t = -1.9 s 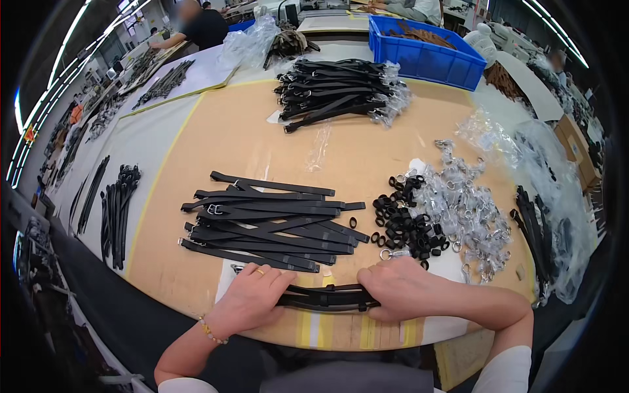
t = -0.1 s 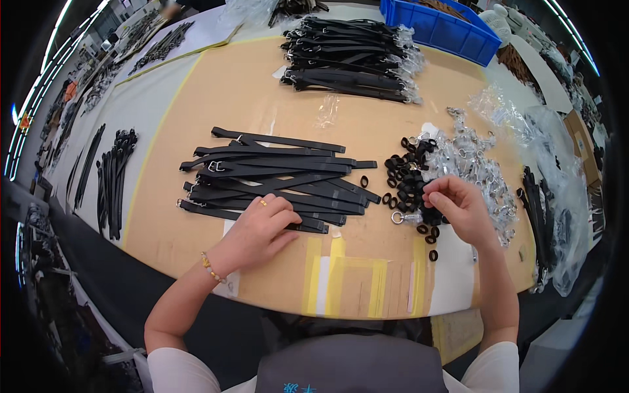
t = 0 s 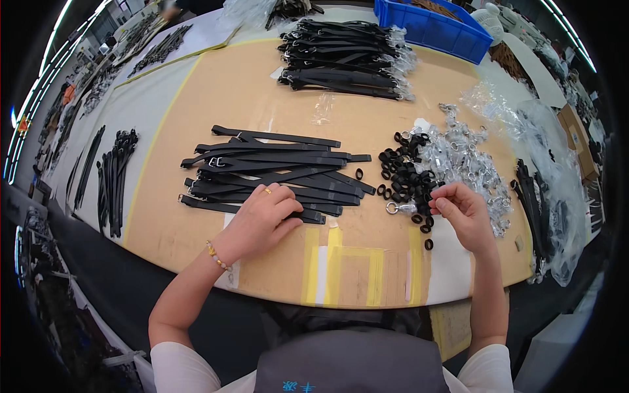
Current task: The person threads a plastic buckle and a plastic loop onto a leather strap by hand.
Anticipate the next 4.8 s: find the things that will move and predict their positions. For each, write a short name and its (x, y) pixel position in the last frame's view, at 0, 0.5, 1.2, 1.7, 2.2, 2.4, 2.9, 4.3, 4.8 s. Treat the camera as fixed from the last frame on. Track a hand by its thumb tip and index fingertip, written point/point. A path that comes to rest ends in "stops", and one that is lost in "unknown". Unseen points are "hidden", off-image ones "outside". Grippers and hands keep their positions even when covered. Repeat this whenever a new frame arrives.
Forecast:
black leather strap: (276, 137) (276, 137) (252, 139) (254, 101) (335, 256) (333, 254) (333, 263) (316, 248) (311, 242)
small black loop: (429, 244) (432, 252) (439, 244) (444, 244) (410, 249) (408, 251) (396, 263) (364, 249) (357, 240)
plastic-wrapped silver clasp: (399, 208) (399, 208) (399, 208) (399, 208) (399, 208) (399, 208) (399, 208) (399, 212) (404, 220)
left hand: (297, 223)/(296, 213) (305, 187)/(306, 178) (285, 144)/(282, 136) (257, 110)/(257, 101) (345, 253)/(350, 239) (349, 254)/(352, 239) (373, 261)/(380, 244) (365, 246)/(367, 234) (359, 238)/(366, 224)
right hand: (439, 201)/(434, 198) (427, 249)/(430, 240) (420, 236)/(423, 230) (424, 233)/(425, 222) (394, 237)/(386, 222) (395, 238)/(388, 224) (379, 252)/(377, 232) (408, 216)/(407, 206) (422, 226)/(424, 216)

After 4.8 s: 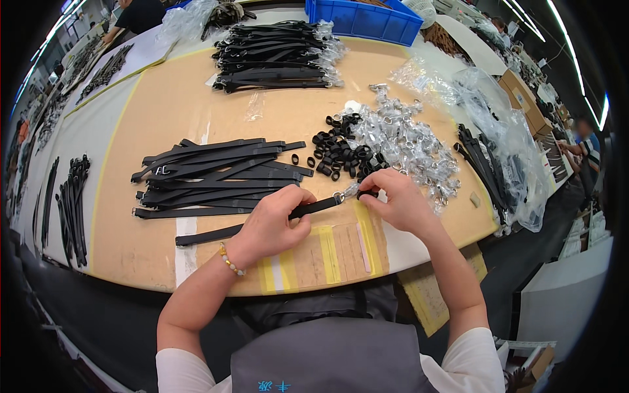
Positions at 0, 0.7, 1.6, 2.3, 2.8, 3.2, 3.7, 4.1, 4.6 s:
black leather strap: (258, 224) (256, 210) (253, 218) (242, 227) (239, 234) (251, 236) stops
small black loop: (298, 211) (284, 194) hidden hidden hidden hidden hidden hidden hidden
plastic-wrapped silver clasp: (347, 194) (334, 177) (316, 205) (312, 212) (317, 212) (322, 212) (323, 211) (323, 212) (327, 217)
left hand: (306, 216)/(310, 202) (301, 197)/(298, 183) (294, 219)/(287, 208) (300, 226)/(301, 217) (307, 228)/(299, 217) (314, 229)/(310, 215) (316, 230)/(313, 215) (315, 229)/(314, 214) (305, 234)/(316, 208)
right hand: (367, 196)/(367, 186) (337, 183)/(331, 169) (319, 207)/(308, 203) (306, 220)/(305, 221) (311, 221)/(310, 224) (322, 216)/(324, 220) (318, 218)/(324, 221) (317, 220)/(323, 220) (312, 226)/(321, 226)

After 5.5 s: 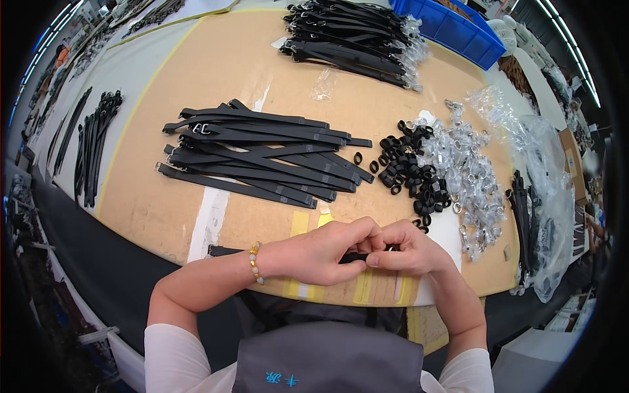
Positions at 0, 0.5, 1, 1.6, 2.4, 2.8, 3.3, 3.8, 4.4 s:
black leather strap: (293, 256) (297, 244) stops
black leather strap: hidden hidden (271, 169) (287, 175) (289, 186) (289, 175) (293, 192) (292, 213) (298, 211)
small black loop: (358, 158) (370, 151) (354, 170) (355, 178) (354, 201) (348, 185) (346, 200) (345, 214) (350, 214)
left hand: (364, 266)/(376, 245) (342, 184)/(341, 173) (312, 191)/(310, 176) (319, 185)/(313, 173) (344, 210)/(361, 185) (340, 194)/(347, 177) (337, 197)/(339, 181) (341, 220)/(351, 205) (358, 222)/(359, 205)
right hand: (370, 259)/(370, 260) (368, 154)/(372, 149) (358, 173)/(359, 167) (362, 178)/(350, 168) (394, 217)/(386, 206) outside outside (451, 226)/(450, 221) (471, 207)/(467, 200)

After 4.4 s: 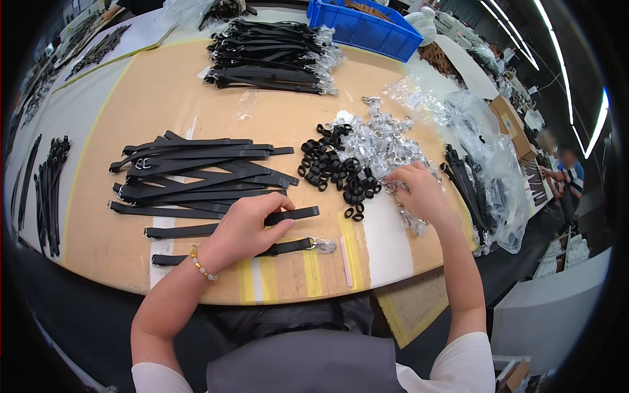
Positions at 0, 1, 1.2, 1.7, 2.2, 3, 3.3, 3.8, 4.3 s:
black leather strap: (232, 225) (231, 227) (232, 227) (231, 226) (226, 218) (230, 222) (235, 225) (237, 224) (221, 235)
plastic-wrapped silver clasp: (393, 187) (365, 206) (367, 207) (362, 197) (289, 192) (290, 202) (290, 220) (299, 225) (302, 234)
left hand: (288, 224)/(285, 209) (279, 226)/(275, 211) (278, 226)/(274, 210) (276, 223)/(272, 208) (263, 209)/(261, 192) (264, 220)/(258, 207) (276, 231)/(272, 217) (289, 231)/(287, 217) (292, 247)/(293, 231)
right hand: (399, 187)/(393, 182) (377, 210)/(376, 205) (378, 210)/(381, 207) (374, 205)/(378, 200) (305, 188)/(298, 185) (303, 202)/(295, 197) (305, 215)/(298, 207) (316, 219)/(303, 211) (294, 239)/(291, 239)

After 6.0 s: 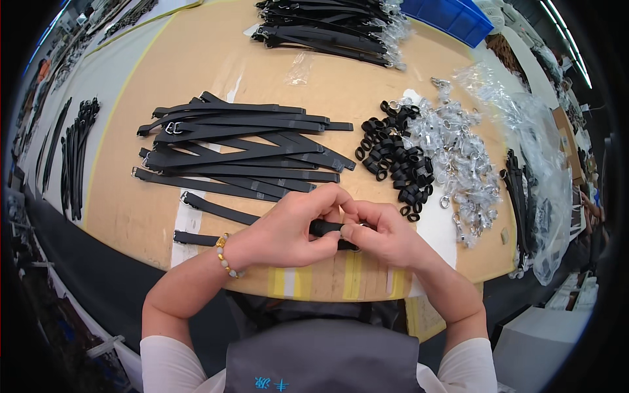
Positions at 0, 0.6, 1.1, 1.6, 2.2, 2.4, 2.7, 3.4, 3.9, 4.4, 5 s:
black leather strap: (265, 222) (276, 244) (271, 233) stops
black leather strap: hidden hidden hidden (264, 178) (261, 184) (261, 186) (266, 192) (279, 207) (273, 198) (271, 199) (258, 208)
small black loop: hidden hidden (373, 188) (379, 186) (369, 189) (369, 191) (349, 191) (332, 208) (325, 196) hidden hidden
plastic-wrapped silver clasp: hidden (384, 246) (378, 233) (378, 233) (378, 233) (378, 233) (378, 233) (378, 233) (378, 233) (378, 233) hidden
plastic-wrapped silver clasp: hidden hidden hidden (450, 201) (450, 201) (450, 201) (450, 201) (447, 203) (396, 200) (360, 202) (355, 214)
left hand: (332, 237)/(348, 213) (344, 243)/(351, 229) (283, 157)/(278, 148) (321, 200)/(326, 178) (325, 198)/(327, 180) (325, 200)/(329, 183) (326, 206)/(329, 186) (332, 216)/(338, 201) (342, 209)/(341, 189) (343, 212)/(343, 194) (341, 226)/(344, 216)
right hand: (344, 228)/(347, 232) (372, 199)/(376, 195) (375, 188)/(375, 181) (389, 179)/(378, 171) (383, 185)/(368, 174) (381, 186)/(365, 173) (363, 196)/(351, 180) (453, 204)/(450, 197) (400, 203)/(398, 188) (376, 200)/(372, 188) (346, 223)/(348, 218)

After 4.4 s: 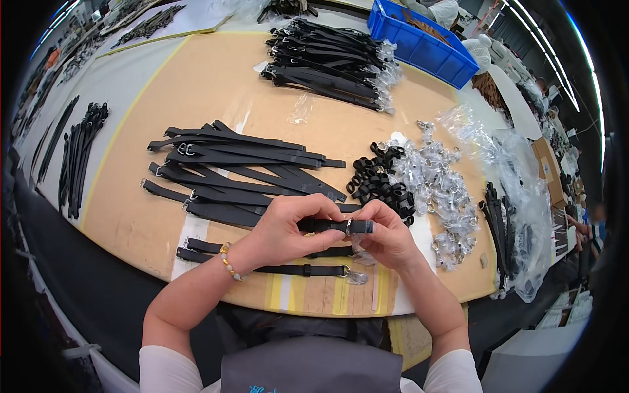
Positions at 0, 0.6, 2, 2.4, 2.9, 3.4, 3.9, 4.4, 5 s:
black leather strap: (261, 267) (261, 267) (261, 267) (261, 267) (261, 267) (261, 267) (290, 249) (329, 62) hidden
black leather strap: (269, 253) (269, 253) (269, 253) (269, 253) (269, 253) (269, 253) (290, 243) (328, 59) hidden
black leather strap: (275, 221) (261, 229) (262, 235) (267, 240) (266, 239) (271, 238) (292, 238) (329, 55) hidden
small black loop: (307, 270) hidden hidden hidden hidden hidden (346, 250) hidden hidden
plastic-wrapped silver clasp: (351, 227) (345, 239) hidden hidden (356, 243) hidden hidden hidden hidden
left hand: (336, 235)/(336, 219) (333, 248)/(336, 239) (331, 249)/(333, 236) (336, 257)/(344, 239) (327, 256)/(341, 233) (320, 274)/(328, 236) (244, 255)/(255, 230) (280, 61)/(283, 38) (295, 168)/(294, 158)
right hand: (364, 226)/(360, 216) (338, 246)/(339, 243) (340, 242)/(344, 243) (338, 239)/(335, 244) (338, 250)/(334, 253) (335, 277)/(344, 247) (367, 258)/(370, 239) (377, 91)/(384, 70) (402, 181)/(402, 174)

